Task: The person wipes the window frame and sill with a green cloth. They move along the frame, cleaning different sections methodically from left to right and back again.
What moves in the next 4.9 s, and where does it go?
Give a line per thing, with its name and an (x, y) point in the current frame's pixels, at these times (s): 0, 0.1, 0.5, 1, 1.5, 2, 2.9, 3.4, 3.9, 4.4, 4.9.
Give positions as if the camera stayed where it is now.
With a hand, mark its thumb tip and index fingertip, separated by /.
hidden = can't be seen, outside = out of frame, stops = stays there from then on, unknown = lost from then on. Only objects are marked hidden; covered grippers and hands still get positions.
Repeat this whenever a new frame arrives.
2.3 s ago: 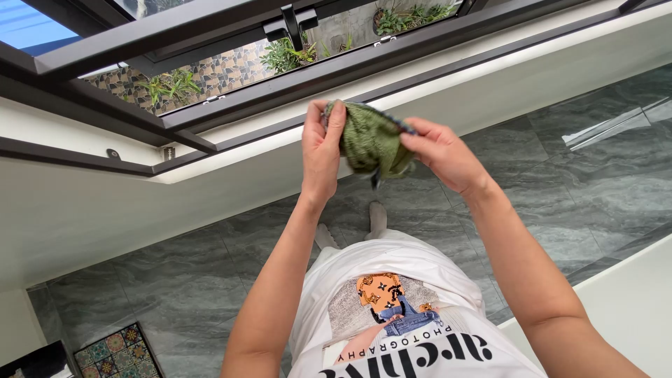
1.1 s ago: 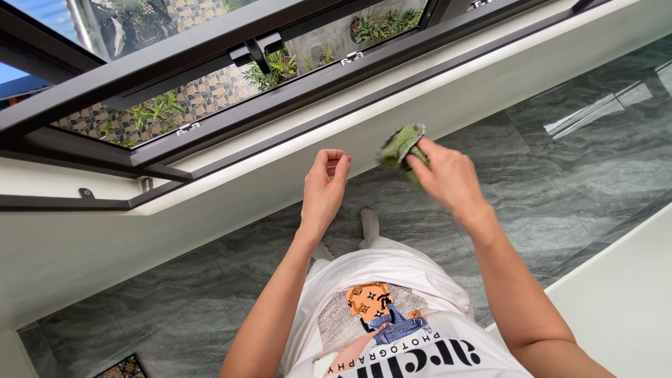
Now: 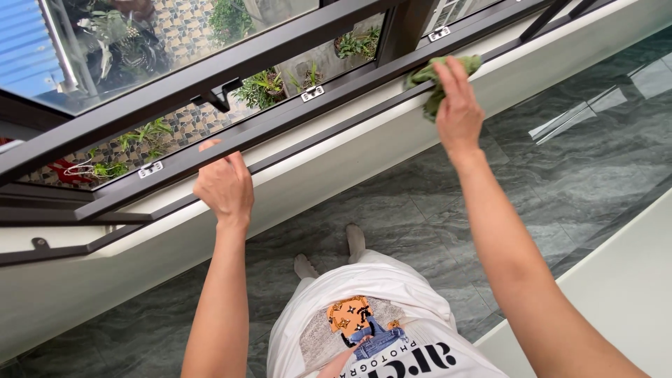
green cloth: (437, 81) (465, 68) (466, 65) (307, 138) (455, 83) (285, 174) (328, 161) (210, 197) (345, 134) (202, 186) (268, 155)
left hand: (225, 146)/(222, 146) (224, 150)/(222, 148) (209, 163)/(216, 184) (206, 161)/(213, 180) (214, 165)/(222, 183) (216, 173)/(223, 181) (317, 220)/(320, 210) (294, 239)/(297, 245) (290, 243)/(292, 235) (288, 245)/(291, 239) (297, 242)/(300, 235)
right hand: (451, 92)/(435, 63) (476, 72)/(464, 46) (464, 89)/(459, 51) (306, 162)/(269, 135) (463, 104)/(451, 60) (304, 202)/(266, 173) (316, 192)/(315, 161) (222, 222)/(195, 210) (352, 158)/(333, 135) (208, 216)/(182, 200) (281, 184)/(265, 169)

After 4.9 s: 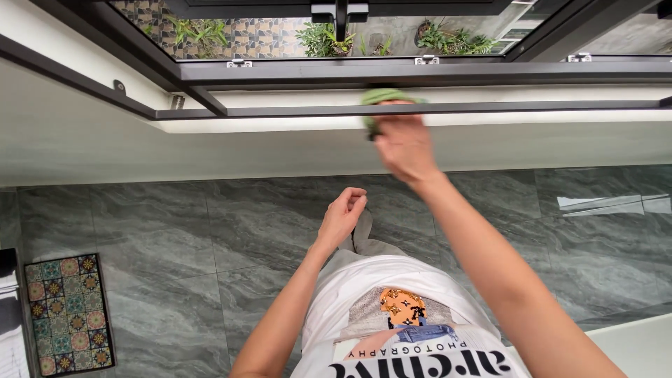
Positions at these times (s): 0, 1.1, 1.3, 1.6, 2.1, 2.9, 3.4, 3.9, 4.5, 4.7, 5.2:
green cloth: (384, 104) (273, 95) (308, 87) (362, 83) (422, 72) (506, 111) (543, 53) (519, 20) outside outside outside
left hand: (362, 201)/(364, 195) (334, 118)/(316, 89) (342, 111)/(327, 84) (373, 99)/(361, 75) (402, 50)/(385, 68) (337, 65)/(330, 93) (370, 75)/(362, 102) (376, 69)/(370, 82) (393, 51)/(392, 38) (390, 48)/(386, 47) (394, 49)/(391, 50)
right hand: (381, 138)/(373, 116) (294, 120)/(276, 101) (311, 122)/(307, 106) (342, 124)/(344, 113) (406, 99)/(404, 82) (512, 111)/(514, 102) (552, 51)/(564, 40) (553, 6)/(553, 0) outside outside outside

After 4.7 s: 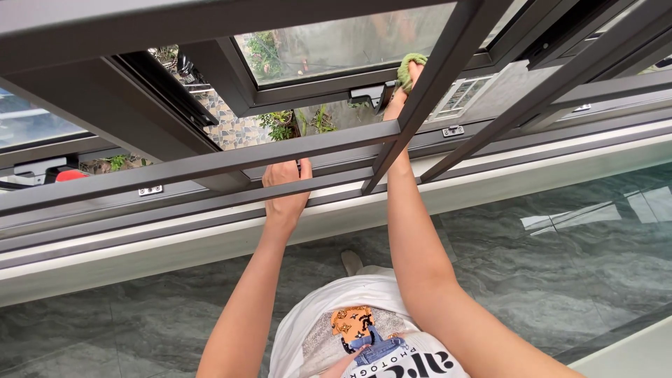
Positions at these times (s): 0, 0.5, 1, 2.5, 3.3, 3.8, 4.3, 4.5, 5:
green cloth: (410, 69) (458, 55) (446, 59) (373, 86) (296, 101) (322, 98) (365, 86) (320, 99) (255, 60)
left hand: (299, 158)/(296, 156) (301, 160)/(299, 161) (302, 164)/(301, 172) (307, 173)/(307, 166) (304, 168)/(304, 162) (309, 171)/(308, 166) (309, 176)/(310, 169) (312, 175)/(312, 170) (307, 169)/(306, 163)
right hand: (414, 79)/(422, 57) (451, 60)/(435, 70) (423, 81)/(430, 63) (372, 115)/(367, 85) (298, 129)/(274, 118) (323, 124)/(302, 107) (376, 97)/(372, 89) (333, 115)/(316, 98) (269, 57)/(251, 27)

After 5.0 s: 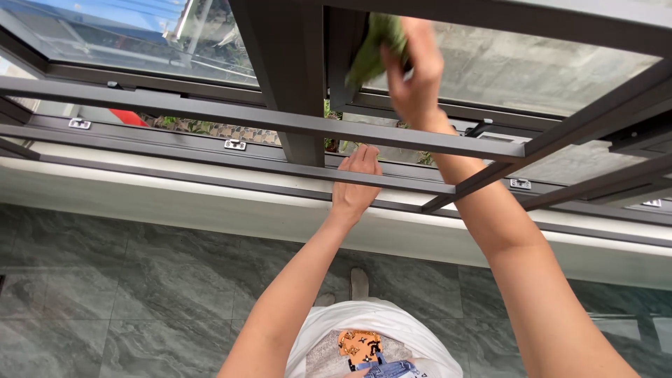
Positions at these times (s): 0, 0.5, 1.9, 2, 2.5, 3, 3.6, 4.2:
green cloth: (378, 47) (360, 93) (441, 153) (431, 121) (420, 113) (411, 105) (458, 142) (524, 131)
left hand: (372, 161)/(374, 155) (373, 157)/(375, 152) (443, 146)/(429, 135) (430, 128)/(419, 118) (460, 98)/(464, 93) (407, 98)/(410, 98) (424, 139)/(416, 129) (432, 145)/(421, 140)
right hand: (388, 49)/(392, 17) (352, 117)/(341, 114) (439, 156)/(446, 141) (458, 156)/(466, 144) (432, 141)/(456, 122) (441, 142)/(459, 120) (459, 147)/(469, 127) (522, 141)/(533, 123)

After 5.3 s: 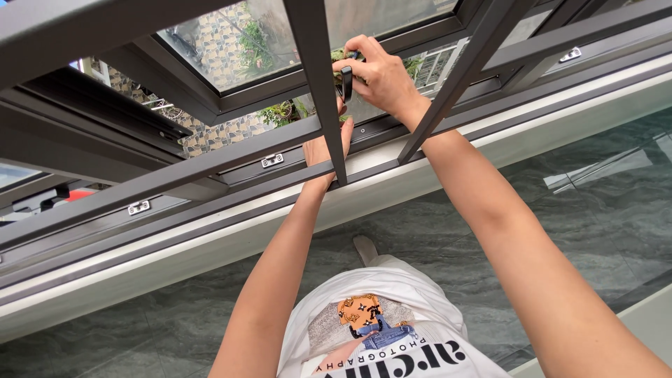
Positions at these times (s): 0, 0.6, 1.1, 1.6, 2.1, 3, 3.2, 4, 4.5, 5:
green cloth: (344, 65) (457, 23) (409, 43) (417, 30) (462, 29) (462, 34) (447, 38) (379, 57) (374, 73) (398, 118)
left hand: (348, 123)/(338, 97) (363, 115)/(357, 116) (359, 120)/(354, 110) (363, 122)/(353, 130) (363, 124)/(353, 123) (367, 117)/(354, 84) (367, 115)/(353, 82) (360, 122)/(346, 89) (361, 125)/(356, 121) (273, 160)/(272, 142)
right hand: (353, 73)/(337, 68) (468, 41)/(470, 37) (412, 55)/(407, 47) (426, 36)/(416, 26) (466, 34)/(476, 21) (462, 31)/(456, 32) (477, 21)/(473, 23) (379, 65)/(383, 54) (371, 83)/(359, 73) (416, 118)/(399, 118)

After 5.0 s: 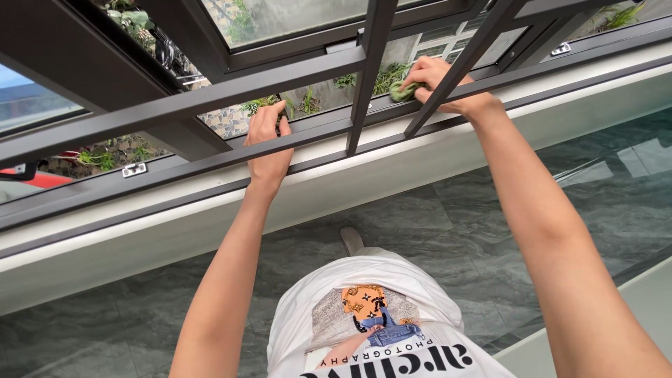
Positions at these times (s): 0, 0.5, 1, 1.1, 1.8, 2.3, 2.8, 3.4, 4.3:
green cloth: (404, 90) (411, 87) (314, 119) (316, 119) (222, 137) (293, 110) (202, 128) (330, 96) (373, 74)
left hand: (282, 122)/(283, 103) (284, 123)/(280, 111) (266, 126)/(271, 112) (254, 132)/(260, 117) (155, 178)/(161, 171) (156, 174)/(167, 180) (153, 158)/(159, 164) (165, 139)/(156, 133) (174, 133)/(173, 137)
right hand: (422, 91)/(405, 91) (431, 85)/(412, 89) (337, 123)/(316, 126) (340, 124)/(322, 127) (251, 133)/(230, 147) (320, 103)/(300, 112) (226, 123)/(208, 138) (389, 89)/(352, 101) (404, 84)/(381, 82)

